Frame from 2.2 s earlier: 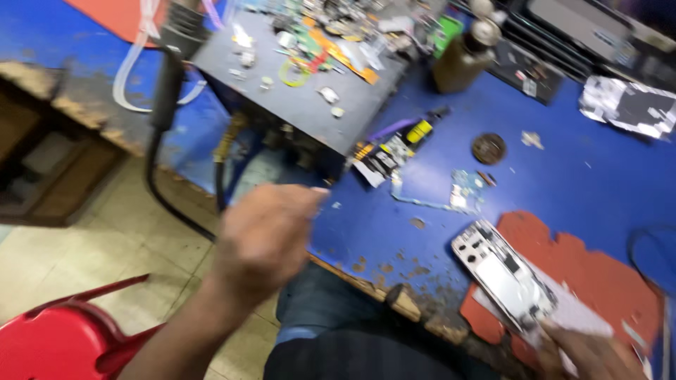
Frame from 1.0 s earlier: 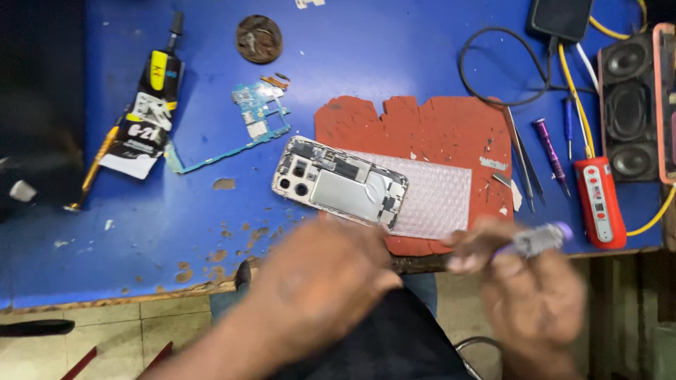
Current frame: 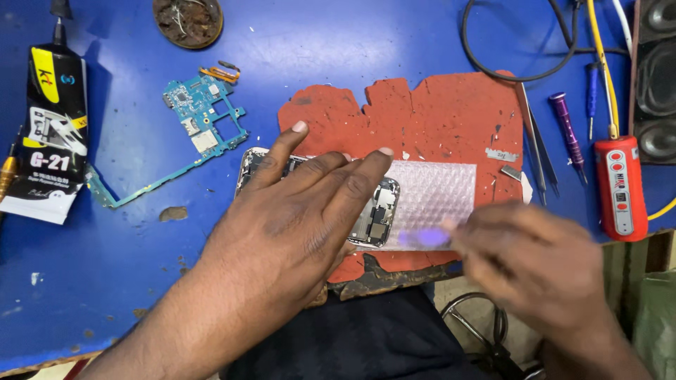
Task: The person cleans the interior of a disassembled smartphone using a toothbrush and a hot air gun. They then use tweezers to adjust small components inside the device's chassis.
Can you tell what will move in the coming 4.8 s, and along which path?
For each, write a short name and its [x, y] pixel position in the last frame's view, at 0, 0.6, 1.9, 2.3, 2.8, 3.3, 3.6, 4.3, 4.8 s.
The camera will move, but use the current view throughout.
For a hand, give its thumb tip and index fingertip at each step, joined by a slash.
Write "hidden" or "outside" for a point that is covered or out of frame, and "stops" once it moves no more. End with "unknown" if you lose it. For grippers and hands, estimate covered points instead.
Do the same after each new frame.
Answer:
opened smartphone chassis: [343, 203] [350, 199] [358, 198] [358, 202] [357, 205] [336, 204] [336, 203] [322, 216] [314, 222]
purple toothbrush: [449, 237] [448, 265] [462, 237] [469, 203] [439, 188] [430, 188] [426, 182] [464, 211] [450, 210]
left hand: [330, 229]/[375, 149] [341, 230]/[381, 148] [351, 229]/[384, 154] [340, 229]/[384, 161] [346, 227]/[387, 164] [340, 241]/[403, 159] [339, 242]/[408, 163] [355, 284]/[366, 258] [355, 285]/[354, 278]
right hand: [451, 239]/[447, 220] [457, 266]/[454, 249] [447, 250]/[449, 230] [464, 217]/[468, 199] [447, 209]/[448, 187] [443, 211]/[435, 183] [435, 209]/[430, 186] [377, 215]/[386, 199] [373, 223]/[377, 203]

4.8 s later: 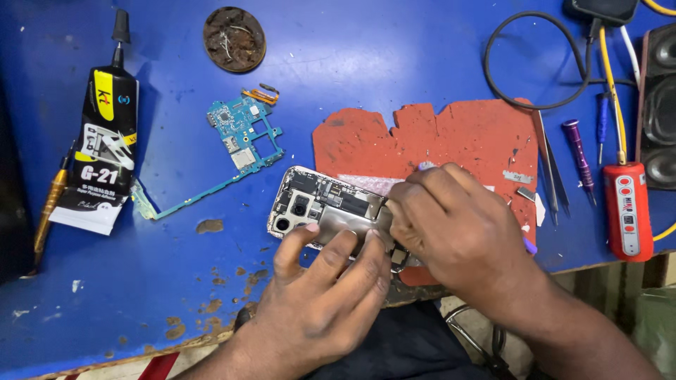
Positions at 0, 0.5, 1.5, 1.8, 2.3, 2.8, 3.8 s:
opened smartphone chassis: [336, 214] [334, 213] [339, 222] [356, 221] [358, 220] [352, 222] [363, 226]
purple toothbrush: [475, 207] hidden hidden [473, 162] [451, 157] stops
left hand: [375, 276]/[374, 268] [373, 274]/[368, 265] [371, 272]/[373, 227] [379, 267]/[372, 236] [382, 263]/[374, 230] [318, 267]/[290, 182] [324, 267]/[309, 190]
right hand: [393, 216]/[399, 198] [391, 207]/[405, 194] [399, 201]/[414, 187] [474, 157]/[497, 158] [504, 167]/[517, 163] [389, 284]/[417, 189] [383, 201]/[384, 176]

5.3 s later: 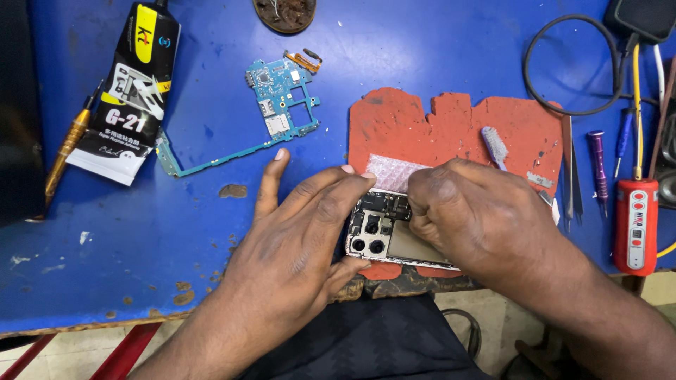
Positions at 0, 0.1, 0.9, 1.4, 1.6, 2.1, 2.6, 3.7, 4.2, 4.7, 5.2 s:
opened smartphone chassis: [410, 231] [410, 231] [415, 228] [410, 230] [411, 232] [410, 230] [408, 232] [414, 233] [402, 234] [423, 219] [430, 218]
right hand: [414, 212]/[423, 192] [413, 211]/[422, 191] [437, 180]/[462, 158] [416, 209]/[423, 188] [417, 219]/[418, 195] [417, 221]/[420, 196] [412, 219]/[416, 203] [415, 188]/[427, 162] [399, 190]/[415, 170] [574, 212]/[583, 207] [558, 199]/[566, 188]

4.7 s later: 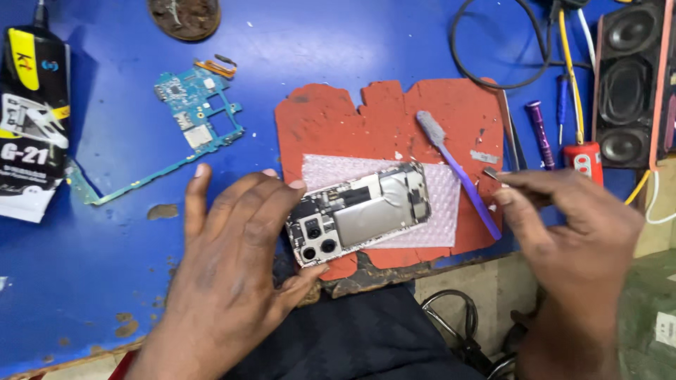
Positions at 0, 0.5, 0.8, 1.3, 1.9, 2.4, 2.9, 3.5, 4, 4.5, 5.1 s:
opened smartphone chassis: [359, 213] [363, 212] [363, 203] [354, 196] [343, 188] [343, 193] [369, 201] [363, 204] [366, 204] [374, 204] [375, 204]
red electric glue remover tool: [584, 167] [584, 167] [584, 167] [584, 167] [584, 167] [584, 167] [593, 181] [509, 226] [506, 227] [470, 221] [476, 227]
small metal razor blade piece: [491, 174] [496, 174] [483, 179] [488, 150] [372, 133] [437, 188] [441, 204] [441, 204] [441, 204] [432, 194] [438, 196]
left hand: [318, 269]/[291, 192] [324, 267]/[299, 189] [336, 266]/[299, 192] [350, 274]/[298, 198] [340, 266]/[308, 193] [337, 257]/[307, 198] [328, 260]/[332, 185] [354, 257]/[347, 179] [354, 257]/[350, 183] [363, 252]/[361, 185] [365, 253]/[360, 186]
right hand: [518, 185]/[526, 179] [503, 175]/[507, 163] [493, 187]/[504, 172] [491, 158]/[504, 147] [392, 127]/[401, 107] [451, 186]/[465, 178] [573, 185]/[617, 159] [485, 238]/[510, 185] [481, 230]/[507, 185] [454, 229]/[482, 192] [454, 236]/[487, 194]

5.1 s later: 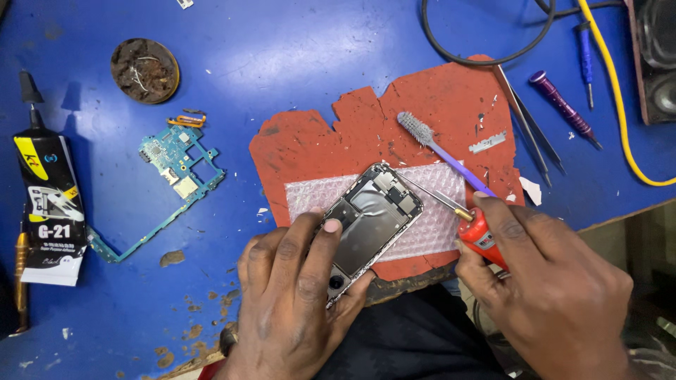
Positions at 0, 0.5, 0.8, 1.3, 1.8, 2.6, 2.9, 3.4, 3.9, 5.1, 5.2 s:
opened smartphone chassis: [360, 231] [354, 230] [323, 231] [309, 233] [312, 231] [311, 229] [310, 230] [309, 230] [312, 231] stops
red electric glue remover tool: [483, 234] [490, 221] [485, 201] [471, 199] [470, 200] [464, 196] [474, 198] [481, 201] [485, 203] stops
small metal razor blade piece: [448, 201] [448, 197] [448, 194] [443, 196] [443, 196] [440, 195] [442, 192] [445, 187] [448, 190] stops
left hand: [366, 277]/[330, 223] [358, 280]/[325, 216] [315, 277]/[300, 213] [298, 276]/[291, 210] [295, 276]/[294, 208] [295, 274]/[293, 205] stops
right hand: [462, 246]/[488, 198] [480, 233]/[495, 189] [485, 209]/[479, 169] [475, 202]/[470, 169] [473, 201]/[465, 164] [461, 208]/[461, 162] [477, 202]/[469, 164] [476, 214]/[473, 167] [479, 211]/[472, 165] [481, 205]/[475, 166] [484, 208]/[476, 166]

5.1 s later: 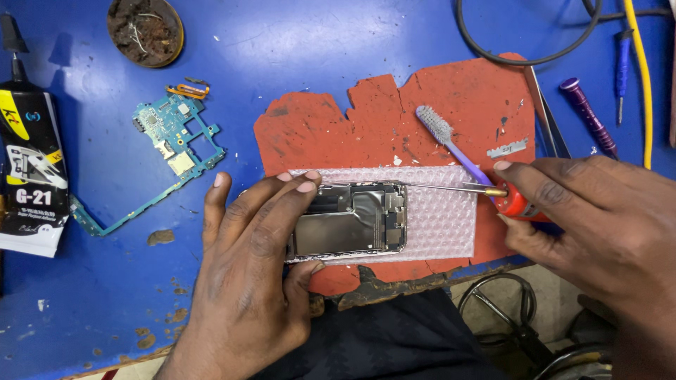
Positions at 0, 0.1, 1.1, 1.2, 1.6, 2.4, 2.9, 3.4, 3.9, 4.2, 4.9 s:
opened smartphone chassis: [332, 221] [332, 221] [322, 224] [322, 227] [379, 227] stops
red electric glue remover tool: [515, 202] [515, 202] [576, 187] [584, 205] [604, 245] [590, 274] [547, 292] [536, 278] [516, 272] [499, 322] [469, 338]
small metal razor blade piece: [473, 187] [473, 187] [508, 183] [524, 186] [557, 201] [608, 207] stops
left hand: [306, 265]/[307, 187] [305, 264]/[307, 186] [324, 276]/[310, 205] [341, 285]/[337, 223] [497, 205]/[512, 191] [523, 253]/[563, 236] [501, 250]/[560, 249] [463, 225]/[515, 220] [455, 230]/[517, 204] [448, 332]/[443, 310] [212, 357]/[216, 345]
right hand: [506, 203]/[505, 159] [509, 206]/[506, 160] [557, 206]/[554, 140] [582, 206]/[547, 146] [670, 229]/[564, 164] [605, 318]/[589, 176] [569, 337]/[531, 195] [591, 339]/[516, 178] [550, 332]/[497, 174] [501, 360]/[464, 295] [462, 374]/[440, 321]

